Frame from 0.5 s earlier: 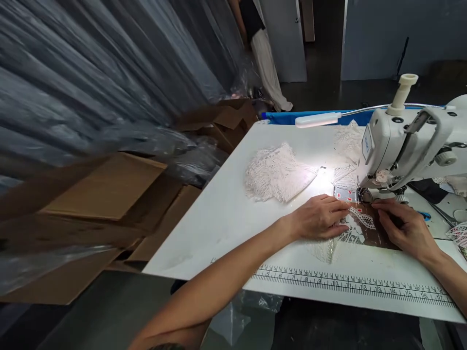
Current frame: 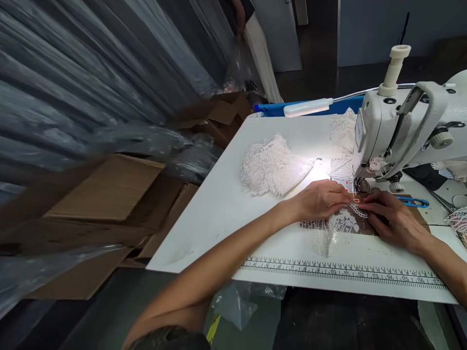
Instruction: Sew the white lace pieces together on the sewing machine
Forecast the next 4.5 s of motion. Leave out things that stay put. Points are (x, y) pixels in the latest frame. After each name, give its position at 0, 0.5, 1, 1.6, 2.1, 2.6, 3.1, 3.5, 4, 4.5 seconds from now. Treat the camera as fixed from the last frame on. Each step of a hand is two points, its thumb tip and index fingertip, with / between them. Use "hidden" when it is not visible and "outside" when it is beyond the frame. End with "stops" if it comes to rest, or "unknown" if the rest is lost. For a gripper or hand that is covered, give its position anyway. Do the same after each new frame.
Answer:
white lace piece: (337, 224) (336, 226) (332, 221) (331, 209) (329, 202) (341, 198) stops
left hand: (347, 204)/(350, 205) (350, 200)/(349, 204) (344, 203)/(344, 202) (350, 193)/(345, 185) (350, 164)/(349, 167) (344, 211)/(339, 214) (344, 200)/(345, 202) (342, 206)/(342, 210) (347, 209)/(347, 209) (347, 210)/(345, 210)
right hand: (370, 212)/(358, 207) (360, 218)/(353, 202) (353, 209)/(356, 217) (346, 205)/(352, 216) (360, 213)/(346, 208) (363, 207)/(353, 191) (372, 212)/(358, 212) (367, 217)/(354, 218) (368, 215)/(353, 217) (375, 206)/(360, 202)

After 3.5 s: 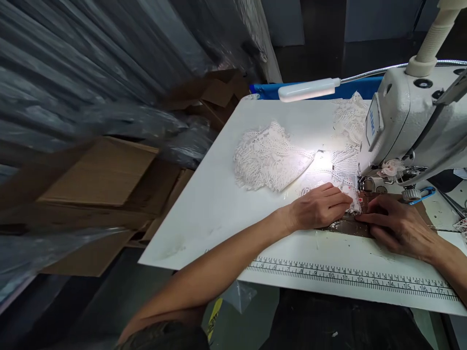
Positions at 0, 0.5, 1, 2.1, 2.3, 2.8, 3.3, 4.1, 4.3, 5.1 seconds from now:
white lace piece: (346, 197) (345, 197) (347, 197) (346, 197) (346, 197) (346, 197) (346, 196) (346, 183) stops
left hand: (345, 207)/(344, 211) (350, 212)/(349, 211) (350, 212)/(347, 210) (354, 217)/(353, 197) (354, 213)/(353, 194) (355, 217)/(354, 195) (355, 209)/(354, 194) (353, 198)/(356, 190) stops
right hand: (372, 221)/(356, 220) (372, 220)/(356, 219) (382, 209)/(364, 203) (374, 216)/(357, 211) (375, 215)/(356, 211) (374, 216)/(357, 211) (373, 216)/(356, 211) (370, 213)/(355, 205) stops

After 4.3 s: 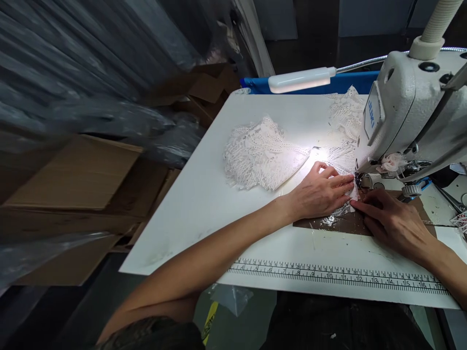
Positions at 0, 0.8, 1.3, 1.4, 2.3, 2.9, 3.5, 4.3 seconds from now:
white lace piece: (344, 180) (343, 178) (343, 178) (344, 178) (342, 174) (344, 175) (343, 167) (343, 168)
right hand: (369, 211)/(352, 203) (369, 209)/(352, 203) (369, 210)/(352, 204) (369, 210)/(352, 204) (369, 211)/(352, 204) (370, 211)/(352, 204) (368, 202)/(353, 192) (384, 197)/(372, 193)

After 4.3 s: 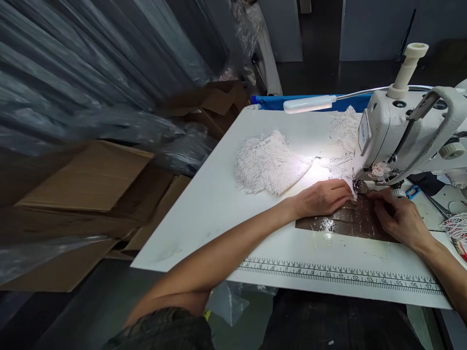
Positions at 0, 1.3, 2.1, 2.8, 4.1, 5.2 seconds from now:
left hand: (350, 197)/(349, 200) (346, 194)/(353, 202) (349, 192)/(350, 180) (345, 189)/(348, 176) (353, 200)/(350, 201) (349, 203)/(347, 204)
right hand: (378, 202)/(367, 198) (407, 203)/(390, 197) (362, 195)/(365, 195) (355, 190)/(361, 196) (370, 205)/(358, 198) (367, 209)/(354, 200)

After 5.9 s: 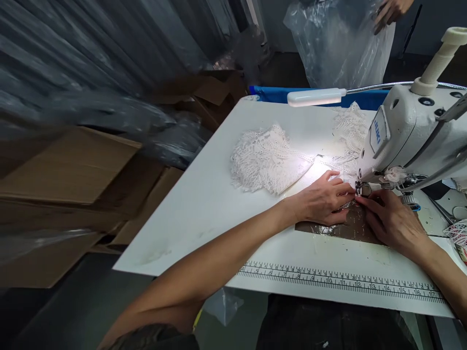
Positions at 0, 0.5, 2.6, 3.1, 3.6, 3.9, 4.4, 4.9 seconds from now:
white lace piece: (345, 175) (345, 170) (349, 160) stops
white lace piece: hidden hidden hidden (286, 168) (332, 236) (332, 234) (344, 250) (341, 217)
left hand: (349, 208)/(352, 202) (349, 210)/(353, 195) (290, 172)/(291, 172) (283, 168)/(285, 174) (334, 220)/(333, 216) (328, 205)/(325, 203) (350, 231)/(353, 223) (330, 177)/(329, 177)
right hand: (368, 210)/(357, 198) (377, 203)/(367, 196) unknown

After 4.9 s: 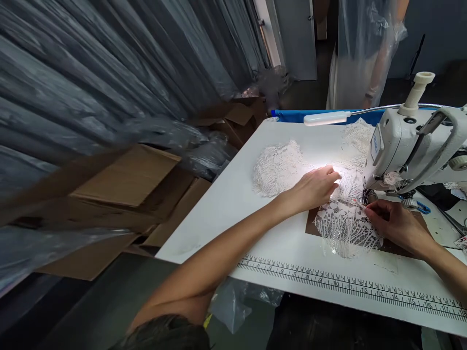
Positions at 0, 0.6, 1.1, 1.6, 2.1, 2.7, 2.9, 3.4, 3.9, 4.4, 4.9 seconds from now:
white lace piece: (347, 222) (348, 227) (349, 222) (345, 208) (350, 206) (350, 206) (351, 206) (349, 207) (349, 207) (348, 206) (350, 198)
left hand: (337, 184)/(337, 184) (358, 187)/(356, 192) (358, 217)/(356, 198) (361, 220)/(358, 218) (359, 216)/(358, 218) (357, 215)/(357, 217) (356, 215)/(358, 217) (356, 217)/(358, 217) (356, 215)/(358, 207) (357, 211)/(359, 207) (358, 204)/(362, 202)
right hand: (365, 207)/(367, 215) (372, 214)/(367, 209) (374, 209)/(373, 215) (368, 227)/(362, 225) (377, 212)/(364, 204) (379, 213)/(368, 203) (381, 214)/(370, 205) (375, 226)/(359, 217) (375, 227)/(360, 218) (374, 226)/(359, 218) (373, 223)/(359, 211)

